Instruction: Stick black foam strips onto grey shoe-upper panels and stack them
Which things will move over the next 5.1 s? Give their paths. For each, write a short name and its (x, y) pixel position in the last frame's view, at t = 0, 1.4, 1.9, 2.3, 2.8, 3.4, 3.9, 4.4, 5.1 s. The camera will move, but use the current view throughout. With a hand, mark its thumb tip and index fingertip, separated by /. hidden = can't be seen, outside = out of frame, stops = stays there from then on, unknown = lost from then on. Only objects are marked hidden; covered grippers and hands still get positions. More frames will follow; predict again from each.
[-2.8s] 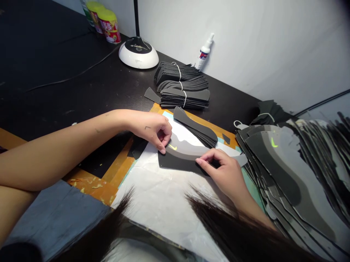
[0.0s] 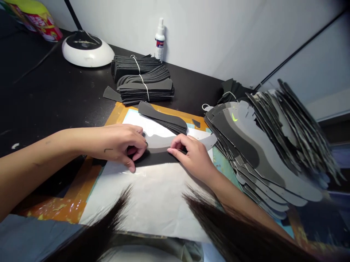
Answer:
left hand: (138, 166)/(133, 161) (144, 159)/(148, 154) (143, 159)/(144, 156) (138, 165)/(139, 154) (138, 163)/(137, 161) (140, 169)/(140, 163) (142, 168)/(139, 163) (151, 170)/(138, 161) (150, 164)/(152, 164)
right hand: (170, 149)/(173, 150) (170, 150)/(175, 151) (174, 154)/(177, 154) (175, 153)/(179, 155) (175, 157)/(179, 159) (175, 154)/(178, 156) (178, 152)/(177, 151) stops

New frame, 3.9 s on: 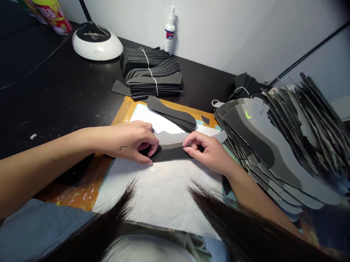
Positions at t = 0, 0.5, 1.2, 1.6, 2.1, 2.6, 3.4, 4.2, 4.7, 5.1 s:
black foam strip: (170, 154) (170, 154) (174, 153) (174, 153) (174, 153) (174, 153) (175, 150) (176, 152) (180, 151) (184, 149)
left hand: (150, 163)/(148, 157) (160, 165)/(147, 155) (159, 159)/(161, 160) (163, 163)/(163, 156) (166, 162)/(176, 148) (164, 152)/(177, 143) (165, 160)/(183, 156) (161, 176)/(185, 158) (161, 177)/(187, 156) (160, 177)/(184, 155)

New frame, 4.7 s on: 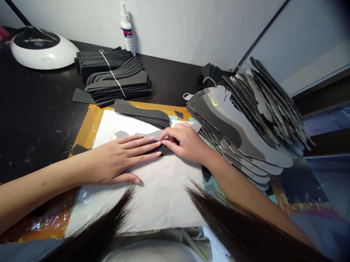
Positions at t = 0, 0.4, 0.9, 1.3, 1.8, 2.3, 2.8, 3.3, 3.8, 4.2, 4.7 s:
black foam strip: (156, 151) (159, 149) (160, 149) (159, 150) (159, 149) (159, 149) (159, 152) (154, 151) (154, 151) (150, 154) (148, 153)
left hand: (141, 181)/(161, 155) (140, 182)/(160, 154) (140, 181)/(161, 154) (139, 181)/(159, 154) (141, 181)/(160, 154) (140, 180)/(161, 154) (142, 168)/(161, 149) (138, 164)/(158, 146) (140, 167)/(155, 148) (139, 154)/(157, 146) (138, 157)/(138, 159)
right hand: (163, 142)/(162, 142) (164, 143)/(159, 142) (162, 143)/(159, 143) (162, 144)/(160, 144) (165, 143)/(159, 144) (165, 145)/(159, 144) (165, 141)/(161, 142) (163, 139)/(166, 139) (163, 139)/(167, 138) (162, 146)/(159, 147) (163, 147)/(157, 150)

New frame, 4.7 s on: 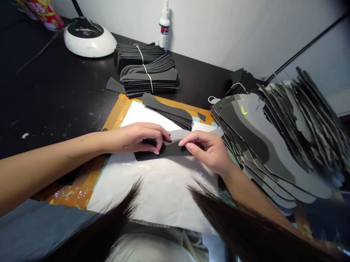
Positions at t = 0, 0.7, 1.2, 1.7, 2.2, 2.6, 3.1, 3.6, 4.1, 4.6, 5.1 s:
black foam strip: (170, 149) (171, 148) (172, 149) (170, 150) (172, 149) (172, 150) (176, 149) (176, 149) (177, 149) stops
left hand: (159, 150)/(158, 152) (159, 151)/(158, 155) (160, 152)/(160, 155) (160, 152)/(161, 155) (160, 151)/(171, 151) (159, 150)/(171, 151) (155, 151)/(174, 153) (154, 151)/(174, 151) (157, 153)/(174, 151) (160, 158)/(178, 155) (159, 158)/(179, 155)
right hand: (185, 145)/(179, 147) (189, 142)/(186, 144) (190, 146)/(187, 151) (189, 147)/(186, 152) (189, 147)/(185, 152) (189, 147)/(185, 152) (188, 146)/(184, 151) (188, 146)/(184, 151) (189, 147)/(185, 151) (189, 142)/(183, 142) (189, 144)/(182, 144)

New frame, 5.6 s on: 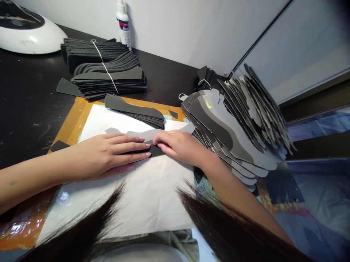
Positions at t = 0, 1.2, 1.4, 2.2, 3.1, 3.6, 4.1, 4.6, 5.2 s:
grey shoe-upper panel with green logo: (148, 135) (148, 135) (148, 135) (131, 141) (130, 143) (133, 150) (121, 166) (112, 140) (236, 128)
black foam strip: (153, 151) (154, 150) (153, 149) (133, 156) hidden hidden hidden (113, 159) (219, 125)
left hand: (130, 163)/(153, 156) (130, 163)/(152, 157) (130, 162)/(151, 157) (72, 100)/(89, 106) (116, 129)/(118, 130) (119, 135)/(123, 128) (110, 153)/(108, 146) (88, 168)/(104, 171) (64, 82)/(78, 87)
right hand: (161, 144)/(155, 145) (163, 150)/(156, 144) (161, 152)/(154, 142) (152, 162)/(150, 137) (151, 133)/(152, 137) (151, 138)/(157, 138) (121, 164)/(135, 143) (146, 166)/(128, 149) (213, 144)/(224, 121)

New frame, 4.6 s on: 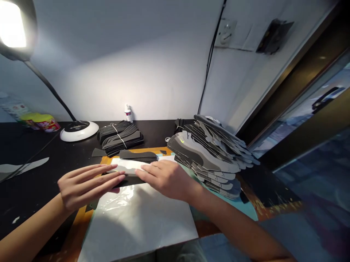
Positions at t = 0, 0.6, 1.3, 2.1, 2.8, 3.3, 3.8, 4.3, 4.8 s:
grey shoe-upper panel with green logo: (130, 169) (203, 151) (199, 147) stops
black foam strip: (130, 180) (192, 152) stops
grey shoe-upper panel with green logo: (11, 170) (11, 170) outside (98, 167) (135, 183) (135, 183) (135, 183) (130, 182) (134, 181)
black foam strip: (138, 154) (138, 154) (138, 154) (138, 154) (138, 154) (141, 156) (135, 155) (132, 153) (129, 150)
left hand: (119, 187)/(127, 184) (106, 151)/(110, 151) (47, 164)/(39, 165) (132, 137)/(127, 134) (135, 160)/(137, 151) (137, 161)/(137, 154) (132, 159)/(134, 152) (128, 157)/(129, 148) (124, 152)/(126, 147)
right hand: (146, 179)/(137, 174) (192, 165)/(194, 148) (193, 166)/(190, 157) (192, 170)/(188, 164) (186, 174)/(179, 172) (168, 168)/(162, 166) (153, 160)/(150, 155) (143, 188)/(143, 173) (151, 187)/(146, 171)

